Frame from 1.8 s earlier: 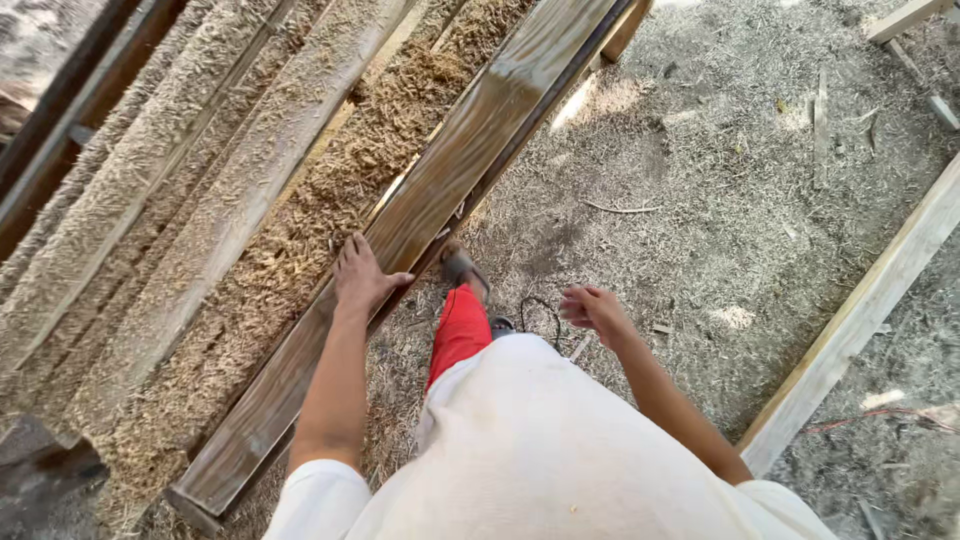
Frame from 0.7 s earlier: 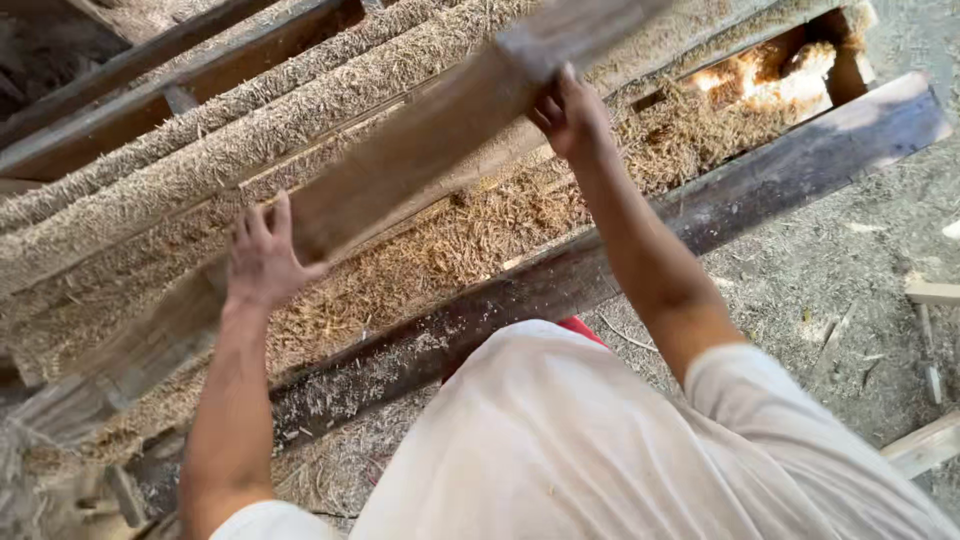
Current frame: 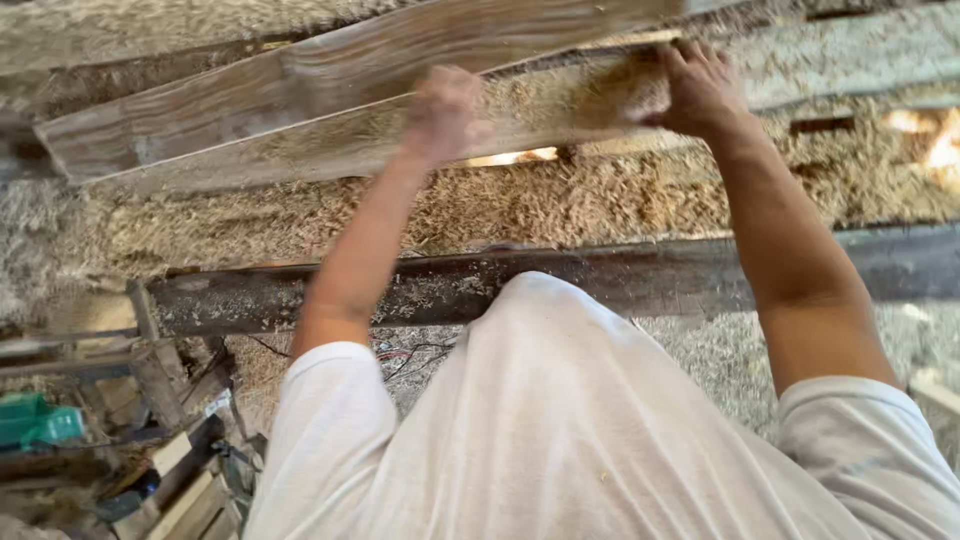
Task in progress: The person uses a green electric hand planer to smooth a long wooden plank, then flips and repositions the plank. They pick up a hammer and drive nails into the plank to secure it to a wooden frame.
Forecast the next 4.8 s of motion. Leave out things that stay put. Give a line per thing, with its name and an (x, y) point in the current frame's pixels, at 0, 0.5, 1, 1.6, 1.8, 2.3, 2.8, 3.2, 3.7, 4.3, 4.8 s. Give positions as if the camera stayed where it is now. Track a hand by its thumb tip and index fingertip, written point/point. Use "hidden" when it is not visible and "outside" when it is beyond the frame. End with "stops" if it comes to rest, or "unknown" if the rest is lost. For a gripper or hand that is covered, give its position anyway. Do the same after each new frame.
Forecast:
long pale plank with a dark knot: (547, 105) (545, 111) (550, 136) (524, 219) (530, 244) (540, 353) (562, 346) (574, 304) (627, 202) (562, 333) (619, 332)
left hand: (507, 120)/(485, 82) (512, 155)/(512, 58) (501, 148)/(474, 130) (457, 214)/(456, 212) (457, 248)/(458, 251) (493, 385)/(474, 386) (499, 358)/(477, 353) (525, 289)/(504, 287) unknown
right hand: (625, 131)/(655, 22) (608, 175)/(606, 41) (657, 148)/(655, 135) (631, 222)/(618, 203) (644, 255)/(626, 244) (633, 364)/(643, 363) (649, 364)/(651, 355) (680, 286)/(689, 273) (745, 196)/(742, 194) (663, 390)/(678, 392) (711, 456)/(709, 448)

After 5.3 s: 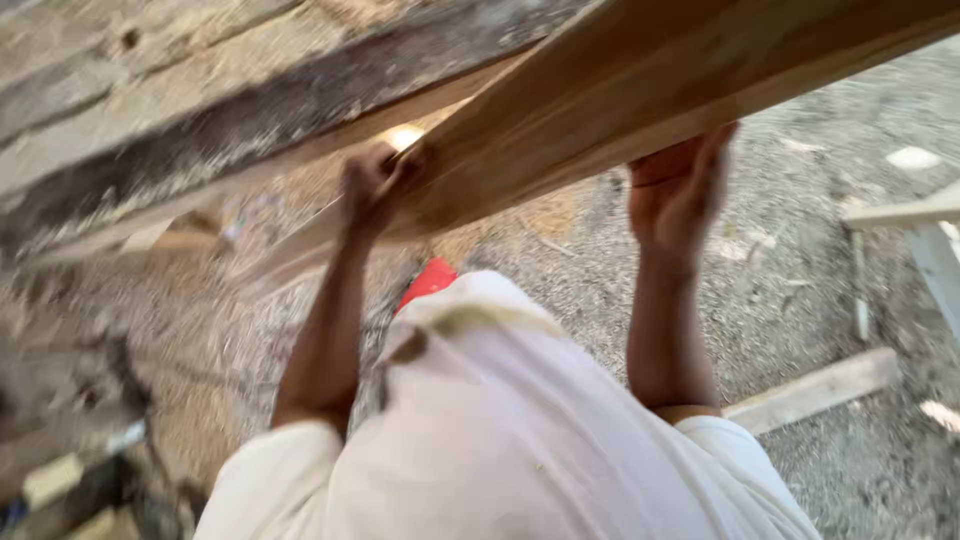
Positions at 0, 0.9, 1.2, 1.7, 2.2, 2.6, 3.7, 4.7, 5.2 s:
long brown plank with wavy grain: outside outside hidden hidden hidden outside outside (444, 5) (377, 79)
long pale plank with a dark knot: (533, 135) (443, 105) (453, 79) (501, 59) (546, 52) (512, 40) (340, 70) stops
left hand: (416, 160)/(408, 172) (378, 54)/(356, 73) (431, 99)/(395, 35) (442, 100)/(419, 29) (492, 51)/outside outside outside outside/(464, 38) outside
right hand: (691, 140)/(666, 102) (543, 25)/(527, 61) (573, 28)/(579, 40) (608, 26)/outside (658, 6)/outside (653, 13)/outside outside outside (587, 72)/(591, 77)

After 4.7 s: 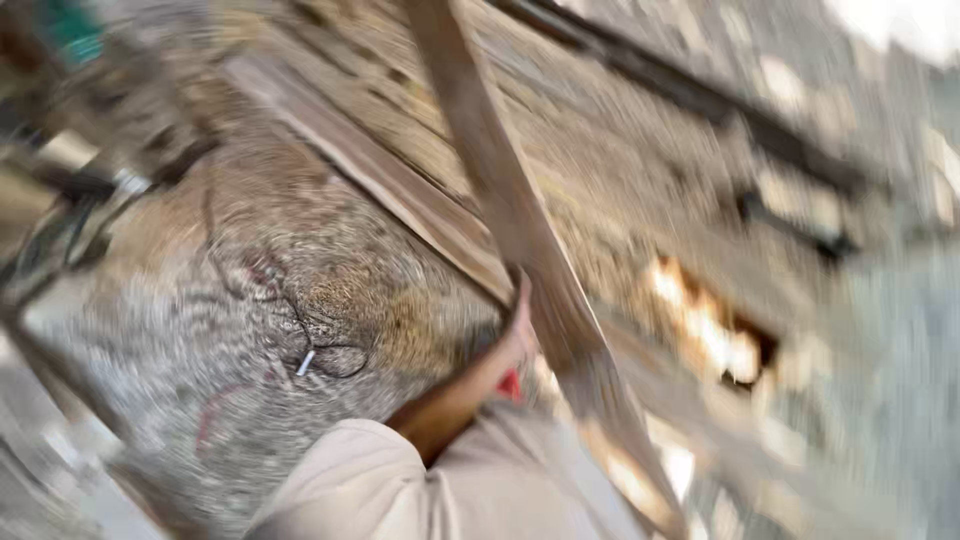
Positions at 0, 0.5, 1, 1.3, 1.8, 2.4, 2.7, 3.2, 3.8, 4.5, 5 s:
long brown plank with wavy grain: (533, 262) (469, 262) (303, 149) (395, 142) (609, 346) (517, 304) (559, 367) (585, 370) (584, 324) (547, 300) (553, 301)
left hand: (525, 276)/(524, 288) (380, 131)/(377, 70) (229, 60)/(243, 35) (351, 191)/(336, 187) (380, 315)/(359, 311) (468, 295)/(451, 254) (462, 289)/(449, 276) (494, 277)/(465, 250) (480, 285)/(521, 231) (487, 305)/(519, 252) (483, 310)/(516, 261)
right hand: (681, 459)/(702, 452) (545, 403)/(551, 408) (498, 331)/(500, 324) (604, 300)/(597, 264) (643, 385)/(624, 346) (741, 469)/(724, 448) (742, 512)/(723, 508) (720, 529)/(704, 484) (668, 441)/(706, 452) (655, 451)/(707, 390) (652, 447)/(699, 391)

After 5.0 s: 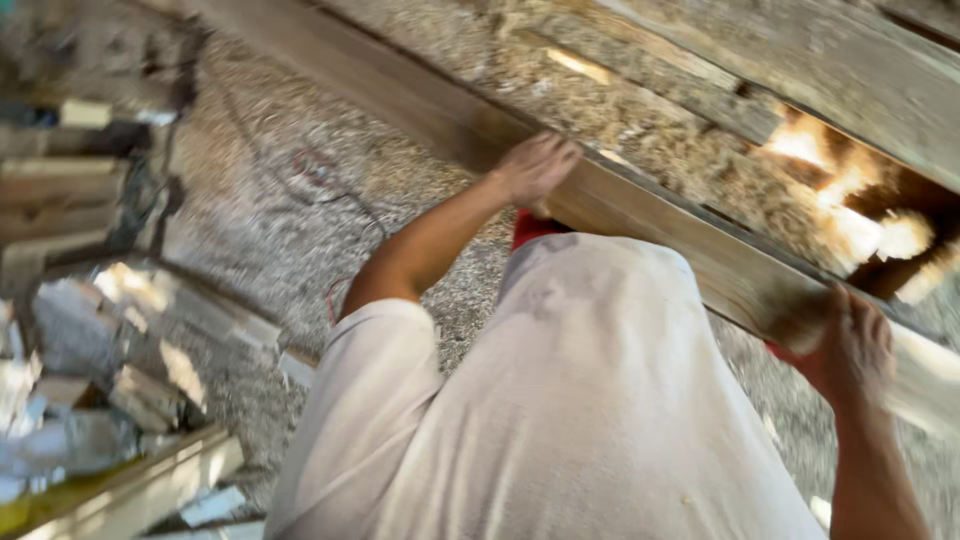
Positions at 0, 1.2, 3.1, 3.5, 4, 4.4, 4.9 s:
long brown plank with wavy grain: (630, 213) (468, 199) stops
long plank with one gray and one yellow face: (810, 67) outside (520, 412) outside outside (268, 405) outside
left hand: (544, 222)/(576, 148) (716, 32)/outside (557, 272)/(548, 260) (525, 320)/(496, 322) (418, 284)/(422, 301) (246, 260)/(258, 218) (356, 312)/(393, 316)
right hand: (764, 351)/(838, 285) (788, 226)/(874, 195) (848, 434)/(837, 419) (761, 385)/(731, 350) (606, 389)/(574, 358) (461, 410)/(466, 377) (567, 397)/(594, 356)

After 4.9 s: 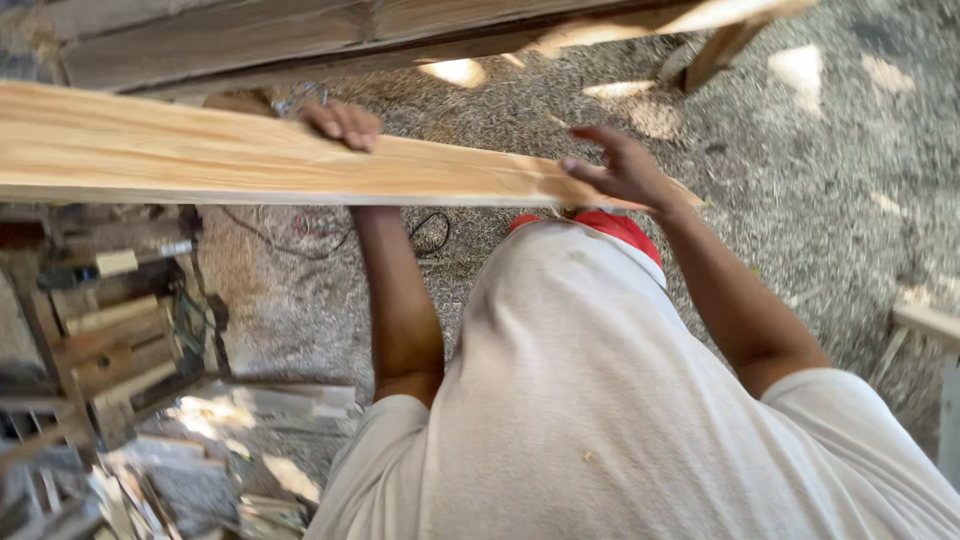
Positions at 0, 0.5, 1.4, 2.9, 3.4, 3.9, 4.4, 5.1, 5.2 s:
long brown plank with wavy grain: (375, 23) outside outside outside outside outside outside outside outside
long plank with one gray and one yellow face: (330, 162) (393, 180) (344, 87) outside outside outside outside outside outside
left hand: (291, 139)/(330, 136) (376, 163)/(397, 158) (322, 100)/(343, 92) (498, 45)/(493, 73) (546, 51)/outside (513, 47)/outside (531, 38)/outside outside outside
right hand: (564, 172)/(574, 130) (567, 33)/outside outside outside outside (659, 36)/outside (688, 23)/outside outside outside

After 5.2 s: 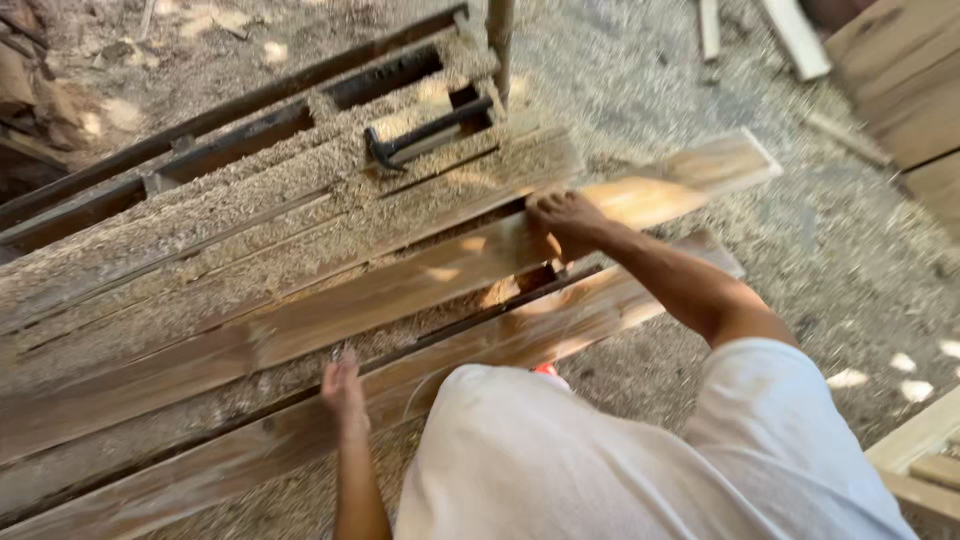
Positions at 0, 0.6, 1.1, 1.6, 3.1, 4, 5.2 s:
long brown plank with wavy grain: (353, 305) (426, 364) (365, 410) (422, 388) (365, 397) (336, 398) (338, 405)
long grayish weathered plank: (293, 270) (293, 270) (293, 270) (293, 270) (293, 270) (201, 295) (224, 337)
left hand: (345, 357)/(342, 355) (277, 373)/(301, 356) (267, 446)/(292, 424) (294, 448)/(316, 422) (320, 357)/(302, 316) (300, 297)/(287, 276) (262, 352)/(236, 327)
right hand: (564, 274)/(529, 206) (587, 369)/(559, 326) (566, 384)/(525, 313) (580, 372)/(544, 298) (536, 386)/(509, 314) (534, 364)/(504, 307) (541, 364)/(501, 308)

